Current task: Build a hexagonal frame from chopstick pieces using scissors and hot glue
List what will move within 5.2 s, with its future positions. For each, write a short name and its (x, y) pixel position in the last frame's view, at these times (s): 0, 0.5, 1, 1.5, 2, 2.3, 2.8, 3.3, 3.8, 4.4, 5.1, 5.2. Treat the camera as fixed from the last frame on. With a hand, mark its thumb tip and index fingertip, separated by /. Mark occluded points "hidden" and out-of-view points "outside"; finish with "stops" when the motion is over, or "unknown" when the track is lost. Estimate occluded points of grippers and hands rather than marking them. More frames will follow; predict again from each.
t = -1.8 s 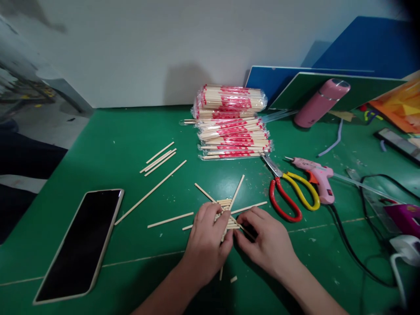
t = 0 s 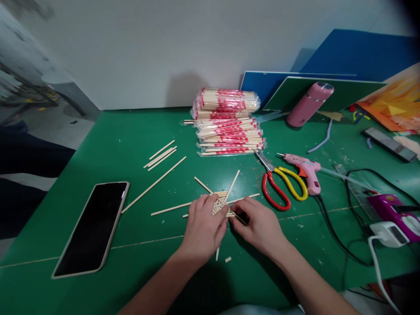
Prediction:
left hand: (224, 218)/(230, 208) (222, 217)/(229, 208) (221, 231)/(227, 213) (228, 232)/(228, 215) (218, 223)/(223, 207) (190, 209)/(188, 212) (223, 217)/(224, 220) (223, 216)/(223, 219) (179, 209)/(178, 212) (216, 211)/(222, 200) (218, 218)/(225, 206) (217, 216)/(224, 203)

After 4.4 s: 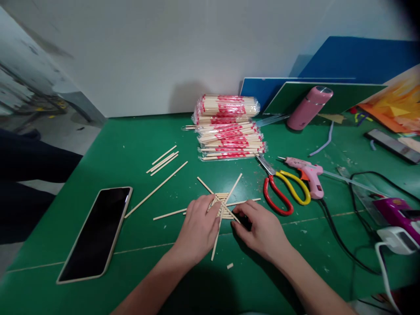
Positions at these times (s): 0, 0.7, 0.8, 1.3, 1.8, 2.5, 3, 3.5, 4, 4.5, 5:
hexagonal chopstick frame with six spokes: (221, 206) (222, 207) (222, 207) (225, 213) (225, 213) (225, 213) (225, 213) (225, 213) (225, 213) (221, 204) (221, 203)
wooden chopstick piece: (172, 214) (172, 214) (172, 214) (172, 214) (172, 214) (172, 214) (177, 212) (173, 211) (217, 224) (200, 191) (199, 202)
left hand: (218, 216)/(224, 204) (219, 222)/(227, 211) (219, 221)/(226, 207) (179, 213)/(180, 204) (174, 215)/(175, 220) (202, 206)/(201, 212) (176, 204)/(174, 209) (167, 215)/(171, 214) (213, 227)/(218, 224) (196, 197)/(200, 197) (197, 202)/(195, 209)
right hand: (238, 222)/(235, 216) (236, 220)/(235, 220) (237, 221)/(235, 220) (268, 221)/(267, 212) (273, 228)/(273, 216) (230, 271)/(225, 273) (249, 248)/(246, 239) (265, 235)/(265, 226) (249, 234)/(252, 236) (244, 217)/(246, 223) (244, 218)/(244, 221)

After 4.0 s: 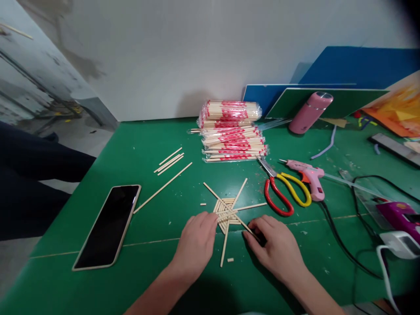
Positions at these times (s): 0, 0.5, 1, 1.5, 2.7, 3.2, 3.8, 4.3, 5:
hexagonal chopstick frame with six spokes: (227, 212) (223, 202) (223, 201) (223, 199) stops
wooden chopstick piece: (219, 220) (203, 188) (202, 200) (195, 185) (223, 211) (223, 208) stops
left hand: (215, 223)/(220, 221) (200, 194)/(204, 195) (200, 200)/(199, 207) (191, 193)/(193, 194) (219, 220)/(223, 218) (218, 218)/(222, 216) (220, 216)/(224, 215) (223, 213)/(225, 213) (223, 213)/(225, 216)
right hand: (249, 232)/(252, 234) (245, 216)/(247, 222) (244, 216)/(245, 219) (287, 189)/(289, 194) (243, 216)/(239, 208) (242, 216)/(239, 213) stops

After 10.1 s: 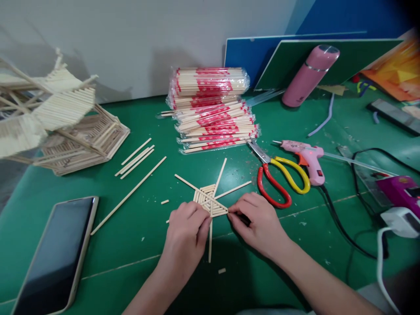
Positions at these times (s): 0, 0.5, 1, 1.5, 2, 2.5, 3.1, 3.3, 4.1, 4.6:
wooden chopstick piece: (213, 215) (213, 215) (213, 216) (213, 215) (209, 232) (200, 203) (195, 203) (194, 205) (199, 214) (200, 215)
scissors with red and yellow handles: (273, 167) (273, 167) (273, 167) (273, 167) (273, 167) (270, 168) (266, 223) (260, 229) (247, 234) (249, 234)
left hand: (209, 218)/(212, 221) (209, 217)/(210, 222) (211, 216)/(210, 224) (211, 216)/(210, 223) (201, 234)/(205, 241) (201, 208)/(200, 209) (195, 205)/(195, 207) (192, 207)/(192, 210) (199, 219)/(194, 218) (200, 221)/(195, 217)
right hand: (233, 214)/(230, 216) (234, 215)/(230, 215) (233, 215)/(230, 217) (234, 215)/(231, 217) (255, 200)/(251, 193) (286, 175)/(282, 165) (274, 255)/(265, 213) (257, 271)/(258, 220) (243, 276)/(247, 230) (244, 272)/(249, 226)

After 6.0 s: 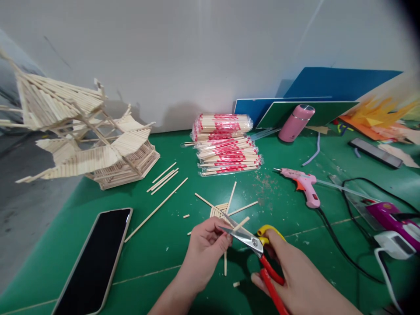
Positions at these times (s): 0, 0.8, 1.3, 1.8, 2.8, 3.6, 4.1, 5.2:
left hand: (233, 233)/(231, 235) (235, 233)/(234, 235) (235, 233)/(234, 234) (234, 234)/(234, 234) (237, 234)/(237, 235) (239, 237)/(235, 239) (237, 232)/(239, 231) (235, 236)/(237, 237)
right hand: (257, 275)/(260, 249) (256, 272)/(259, 248) (256, 267)/(260, 249) (257, 273)/(263, 251) (260, 271)/(263, 250) (261, 274)/(266, 257) (256, 267)/(262, 249) (261, 266)/(262, 254)

